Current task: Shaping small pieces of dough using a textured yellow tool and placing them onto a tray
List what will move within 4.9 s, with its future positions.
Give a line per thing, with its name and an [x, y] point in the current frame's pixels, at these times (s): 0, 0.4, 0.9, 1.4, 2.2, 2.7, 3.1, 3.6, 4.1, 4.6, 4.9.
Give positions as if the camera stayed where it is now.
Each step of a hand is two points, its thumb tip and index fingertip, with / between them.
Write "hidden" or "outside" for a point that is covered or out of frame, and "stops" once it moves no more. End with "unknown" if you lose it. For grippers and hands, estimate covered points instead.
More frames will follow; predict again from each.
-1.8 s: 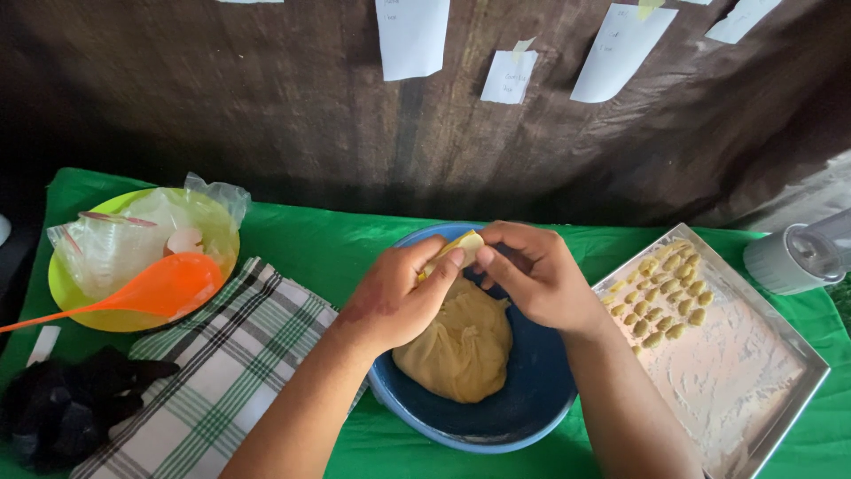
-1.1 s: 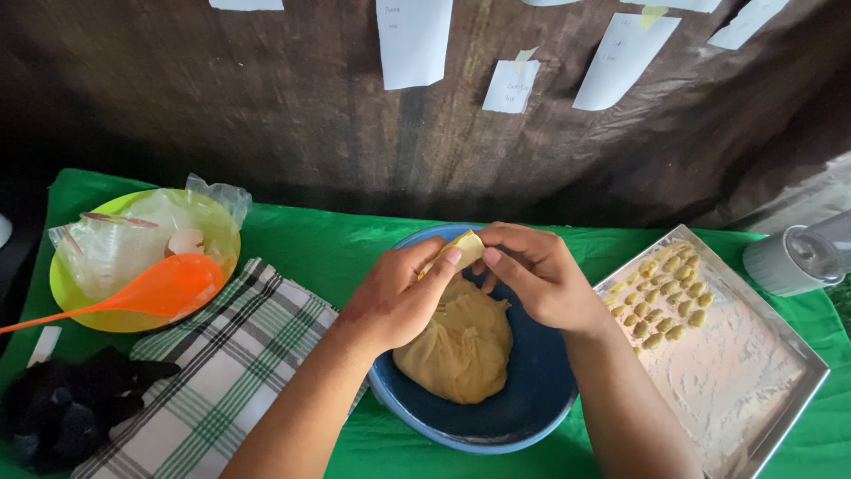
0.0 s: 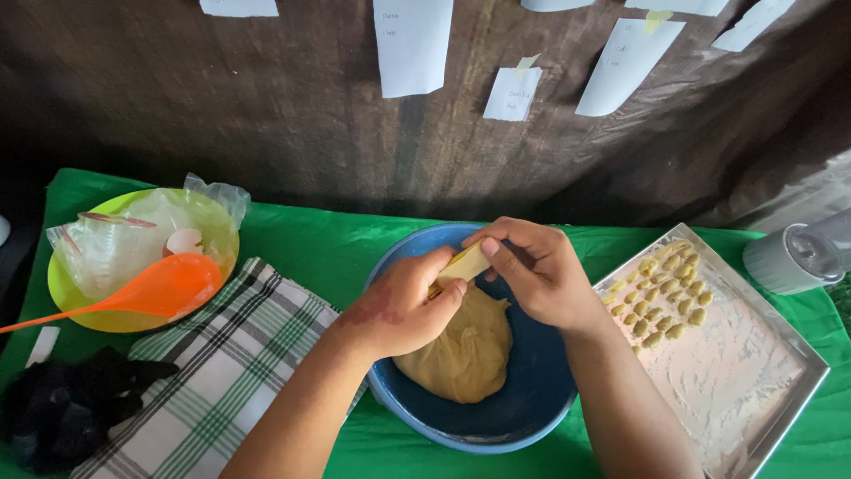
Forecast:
yellow ridged paddle tool: [443, 277] [447, 277] [444, 268] [462, 242] [467, 251] [448, 276] hidden hidden hidden hidden hidden
small piece of dough: [467, 262] [470, 264] [472, 244] [478, 240] [482, 255] [485, 257] [480, 261] [476, 247] stops
left hand: [467, 288]/[456, 291] [468, 288]/[459, 285] [469, 278]/[457, 282] [451, 252]/[446, 292] [451, 259]/[453, 292] [469, 275]/[452, 301] [453, 265]/[459, 296] [452, 267]/[448, 294] [459, 258]/[448, 290] [453, 255]/[451, 294] [452, 254]/[447, 298]
right hand: [484, 243]/[465, 250] [489, 240]/[473, 245] [477, 256]/[466, 221] [461, 276]/[466, 209] [482, 254]/[471, 217] [470, 265]/[468, 255] [490, 241]/[474, 251] [465, 274]/[468, 213] [474, 272]/[468, 212] [468, 273]/[463, 209] [474, 268]/[464, 212]

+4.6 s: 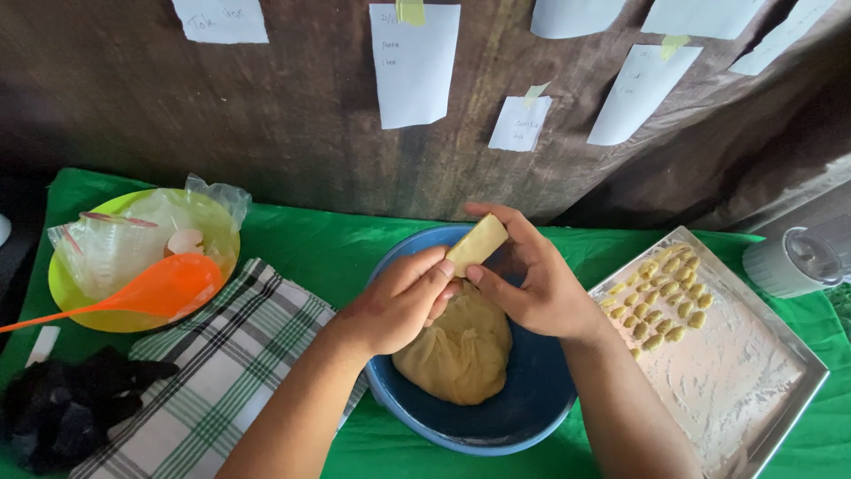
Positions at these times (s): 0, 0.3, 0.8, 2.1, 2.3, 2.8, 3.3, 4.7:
yellow ridged paddle tool: hidden hidden hidden [450, 281] [447, 282] [439, 269] [433, 268] [442, 266]
small piece of dough: [476, 243] [477, 247] [478, 251] [484, 260] [483, 261] [473, 245] [469, 241] [456, 216]
left hand: [454, 256]/[451, 294] [453, 254]/[447, 298] [451, 250]/[445, 300] [473, 288]/[463, 307] [474, 287]/[463, 308] [461, 265]/[460, 286] [459, 262]/[457, 282] [438, 253]/[467, 239]
right hand: [468, 273]/[464, 210] [475, 269]/[465, 213] [476, 271]/[459, 216] [486, 258]/[476, 257] [486, 255]/[479, 252] [519, 220]/[484, 229] [498, 237]/[480, 233] [525, 217]/[499, 195]

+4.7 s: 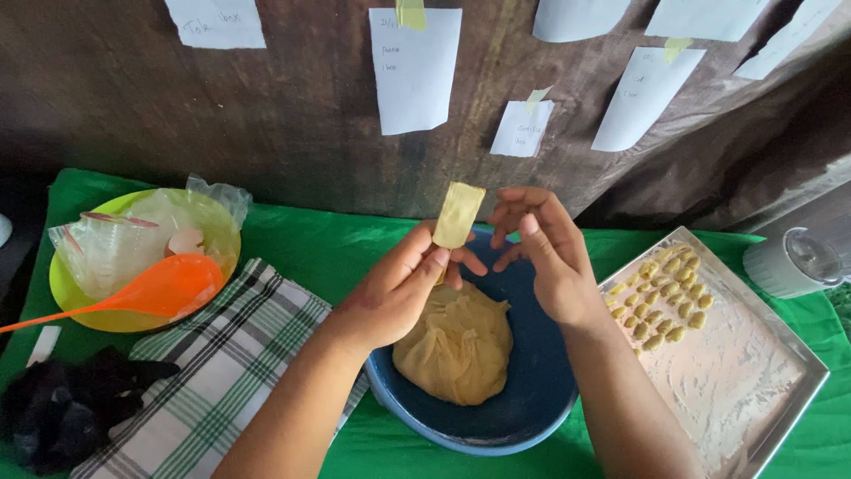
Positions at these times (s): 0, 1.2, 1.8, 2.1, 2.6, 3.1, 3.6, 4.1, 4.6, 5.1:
yellow ridged paddle tool: [443, 266] [475, 249] [474, 251] [459, 289] [463, 280] [465, 279] [466, 279] [468, 281] [471, 273] [471, 274]
small piece of dough: [457, 216] [492, 246] [492, 247] [479, 234] [481, 234] [480, 237] [482, 235] [485, 236] stops
left hand: [439, 252]/[468, 239] [467, 277]/[492, 257] [468, 277]/[474, 284] [468, 264]/[487, 268] [457, 288]/[485, 253] [455, 289]/[485, 255] [460, 295]/[488, 265] [459, 291]/[485, 261] [461, 299]/[488, 270] [458, 303]/[483, 271]
right hand: [527, 217]/[500, 195] [496, 253]/[489, 236] [471, 281]/[489, 207] [460, 286]/[485, 190] [467, 273]/[491, 191] [470, 274]/[485, 195] [470, 268]/[484, 195] [470, 265]/[482, 199] [494, 244]/[478, 210] [477, 256]/[477, 211]

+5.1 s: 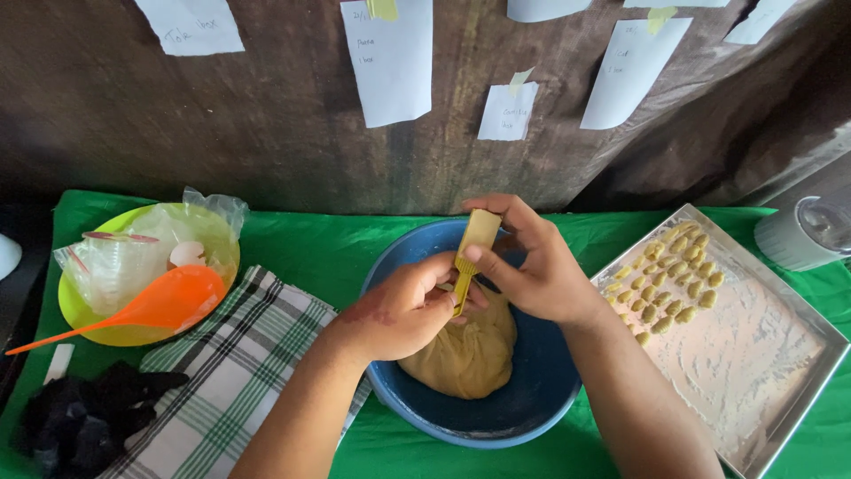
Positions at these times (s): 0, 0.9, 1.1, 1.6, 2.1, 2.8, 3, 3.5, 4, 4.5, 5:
yellow ridged paddle tool: [465, 267] [462, 264] [466, 260] [469, 260] [471, 260] [467, 259] [470, 259] [471, 259] [470, 254] [472, 250] [475, 249]
small piece of dough: [480, 232] [476, 229] [476, 226] [482, 227] [484, 228] [483, 228] [486, 225] [488, 229] [486, 225] [487, 218] [497, 214]
right hand: [469, 250]/[466, 204] [466, 264]/[465, 198] [487, 235]/[467, 201] [480, 246]/[468, 208] [494, 229]/[471, 207] [473, 249]/[468, 201] [481, 237]/[468, 208] [473, 242]/[474, 209] [477, 243]/[482, 201] [495, 230]/[497, 196] [494, 223]/[499, 206]

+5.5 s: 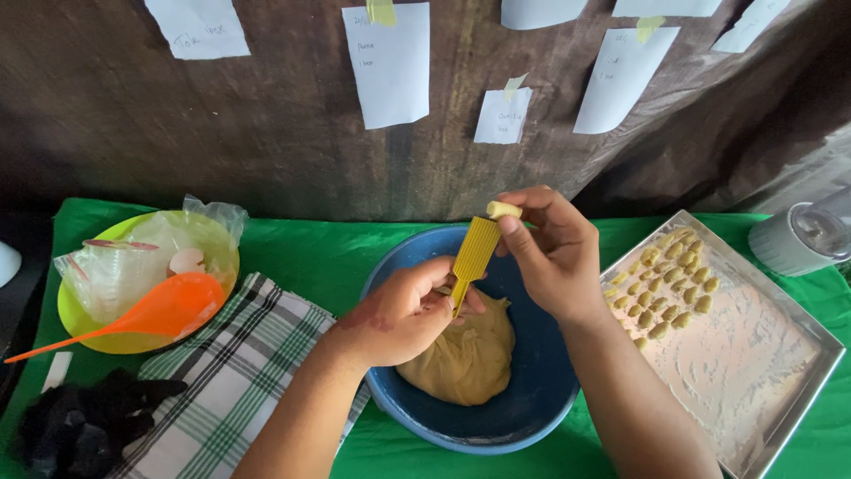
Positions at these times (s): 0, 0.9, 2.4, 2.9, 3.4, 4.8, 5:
yellow ridged paddle tool: [475, 253] [461, 249] [461, 251] [462, 250] [461, 249] [460, 213] [460, 213]
small piece of dough: [504, 210] hidden [724, 251] [719, 256] [714, 256] [701, 256] [701, 256]
left hand: [448, 301]/[476, 276] [448, 297]/[474, 276] [448, 296]/[474, 277] [449, 298]/[474, 274] [446, 295]/[474, 275] [437, 244]/[447, 254] [437, 246]/[451, 249]
right hand: [505, 217]/[501, 203] [738, 232]/[734, 230] [721, 256]/[704, 244] [712, 256]/[702, 253] [727, 253]/[708, 250] [432, 338]/[444, 346] [434, 338]/[440, 346]

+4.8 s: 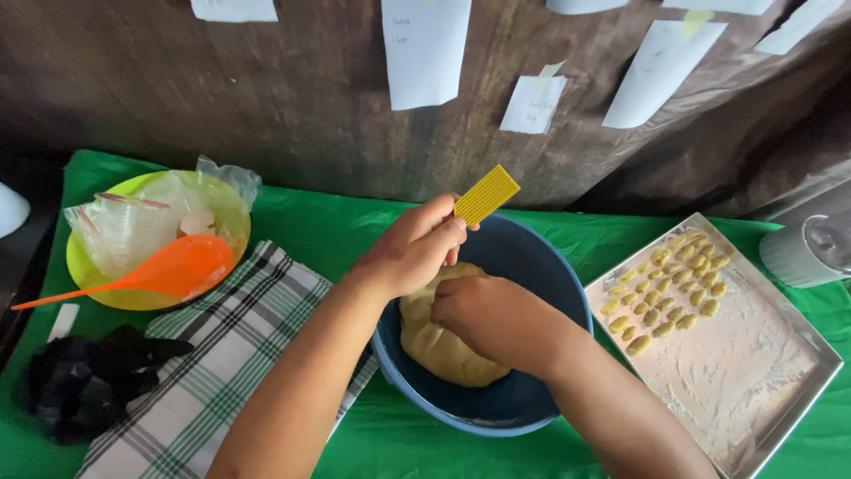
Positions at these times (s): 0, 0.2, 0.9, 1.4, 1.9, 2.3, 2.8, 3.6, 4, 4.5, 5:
right hand: [443, 319]/[454, 328] [446, 319]/[451, 327] [446, 330]/[446, 332] [459, 322]/[439, 339] [446, 328]/[447, 337] [448, 326]/[445, 332] [447, 329]/[438, 339] [448, 322]/[459, 331] [463, 323]/[452, 338] [450, 320]/[433, 320] [454, 326]/[442, 319]

